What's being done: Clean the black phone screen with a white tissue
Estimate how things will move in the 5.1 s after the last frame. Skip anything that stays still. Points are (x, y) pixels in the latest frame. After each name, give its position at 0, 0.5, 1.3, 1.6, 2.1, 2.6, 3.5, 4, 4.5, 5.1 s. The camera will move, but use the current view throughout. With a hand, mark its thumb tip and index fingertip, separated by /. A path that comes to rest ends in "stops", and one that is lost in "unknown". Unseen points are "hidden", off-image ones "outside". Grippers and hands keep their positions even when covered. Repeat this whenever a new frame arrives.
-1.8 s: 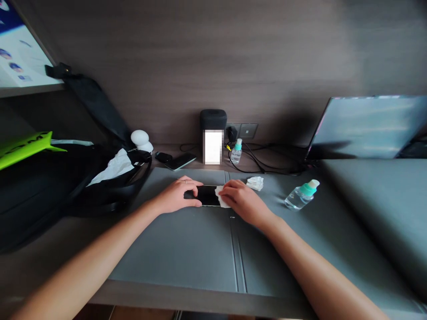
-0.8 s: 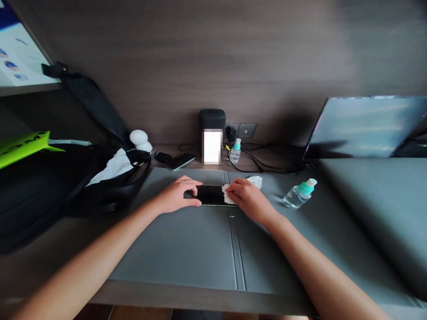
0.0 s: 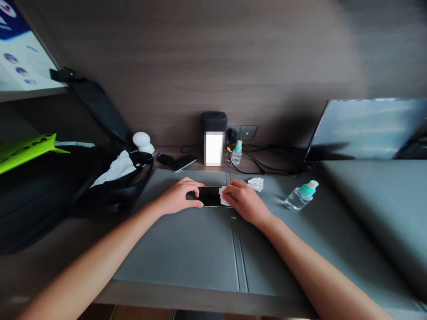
white tissue: (223, 196) (215, 198) (215, 196) (213, 197) (221, 196) (223, 200) (214, 198) (217, 196) (223, 197) (217, 200)
right hand: (221, 193)/(221, 196) (217, 197)/(216, 198) (216, 200)/(215, 200) (214, 204)/(214, 200) (218, 200)/(220, 199) (218, 202)/(221, 201) (215, 205)/(214, 200) (216, 201)/(215, 199) (221, 196)/(220, 198) (222, 198)/(215, 198)

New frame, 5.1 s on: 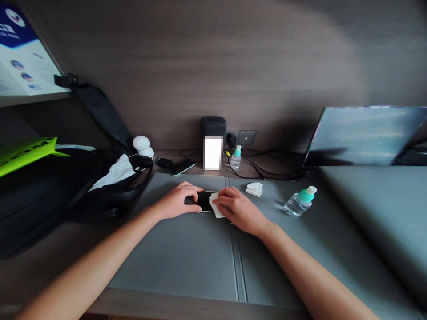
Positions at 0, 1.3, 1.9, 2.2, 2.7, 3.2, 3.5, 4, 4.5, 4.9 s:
white tissue: (216, 204) (223, 197) (215, 203) (218, 203) (218, 201) (219, 199) (207, 204) (202, 204) (201, 199) (202, 198)
left hand: (200, 208)/(194, 204) (200, 207)/(195, 203) (200, 207)/(194, 203) (200, 207)/(194, 203) (200, 208)/(194, 203) (201, 207)/(195, 203) (200, 208)/(195, 204) (201, 199)/(197, 203) (197, 193)/(199, 188) (198, 193)/(202, 188)
right hand: (220, 202)/(213, 202) (224, 198)/(220, 198) (221, 201)/(217, 201) (221, 199)/(219, 202) (222, 198)/(219, 201) (220, 199)/(217, 200) (208, 218)/(205, 208) (197, 229)/(195, 204) (200, 229)/(196, 203) (201, 228)/(195, 203)

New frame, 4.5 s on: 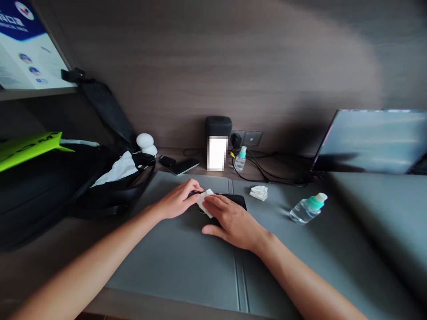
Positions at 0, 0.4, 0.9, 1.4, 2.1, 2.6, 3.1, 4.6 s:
white tissue: (204, 202) (204, 201) (204, 201) (211, 203) (235, 201) (230, 204) (228, 202) (223, 203)
left hand: (200, 195)/(202, 190) (200, 195)/(205, 190) (200, 197)/(206, 191) (202, 203)/(207, 192) (202, 210)/(207, 193) (203, 210)/(208, 193) (203, 210)/(208, 195) (203, 211)/(198, 204)
right hand: (202, 234)/(199, 206) (203, 233)/(197, 206) (203, 231)/(200, 208) (210, 220)/(210, 211) (237, 202)/(233, 205) (231, 206)/(225, 206) (228, 203)/(225, 200) (223, 208)/(219, 210)

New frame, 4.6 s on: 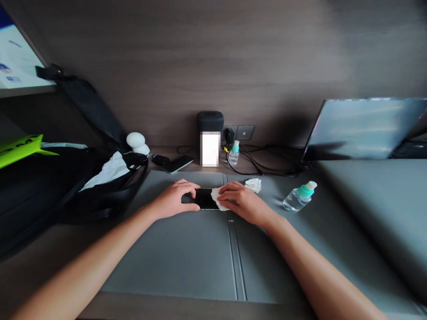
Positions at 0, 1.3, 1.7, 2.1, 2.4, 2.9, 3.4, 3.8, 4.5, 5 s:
white tissue: (218, 198) (211, 206) (213, 206) (213, 203) (211, 200) (209, 199) (210, 200) (208, 195) stops
right hand: (218, 203)/(214, 205) (216, 207)/(211, 209) (218, 205)/(213, 207) (219, 203)/(213, 204) (216, 203)/(211, 200) (214, 203)/(209, 203) (209, 205)/(207, 206) (208, 210)/(204, 204) (207, 208)/(207, 204) (205, 208)/(205, 201)

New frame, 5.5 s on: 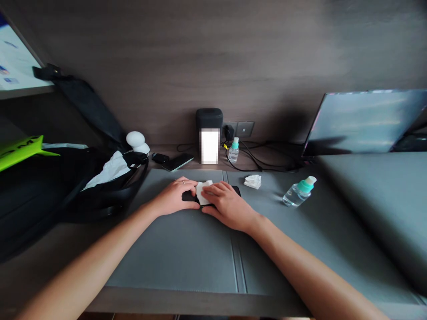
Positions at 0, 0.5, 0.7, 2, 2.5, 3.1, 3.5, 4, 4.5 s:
white tissue: (203, 192) (203, 194) (215, 193) (220, 192) (218, 196) (216, 194) (213, 195) (216, 196) (216, 191)
right hand: (205, 208)/(201, 197) (204, 205)/(204, 200) (217, 193)/(214, 196) (223, 194)/(216, 196) (227, 196)/(219, 199) (222, 194)/(215, 195) (220, 195)/(214, 196) (221, 198)/(215, 200) (217, 203)/(212, 199)

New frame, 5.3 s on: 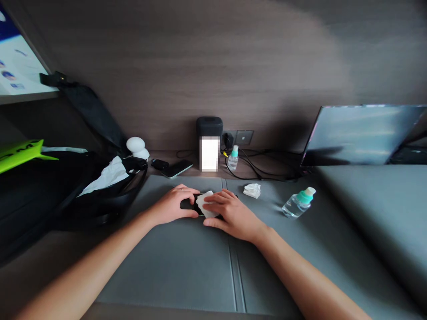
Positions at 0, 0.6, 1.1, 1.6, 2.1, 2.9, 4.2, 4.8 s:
white tissue: (205, 204) (198, 203) (209, 208) (235, 205) (252, 227) stops
clear screen protector: hidden hidden hidden hidden hidden hidden (206, 189) (198, 184)
left hand: (198, 214)/(192, 208) (196, 214)/(192, 208) (197, 214)/(191, 208) (197, 213)/(191, 208) (197, 214)/(192, 207) (193, 214)/(198, 191) (197, 208)/(200, 183) (179, 177)/(185, 183)
right hand: (202, 228)/(199, 211) (197, 237)/(193, 211) (209, 229)/(206, 216) (240, 209)/(234, 211) (231, 194)/(230, 193) (185, 206)/(193, 195) (187, 205)/(192, 192) (246, 214)/(244, 194)

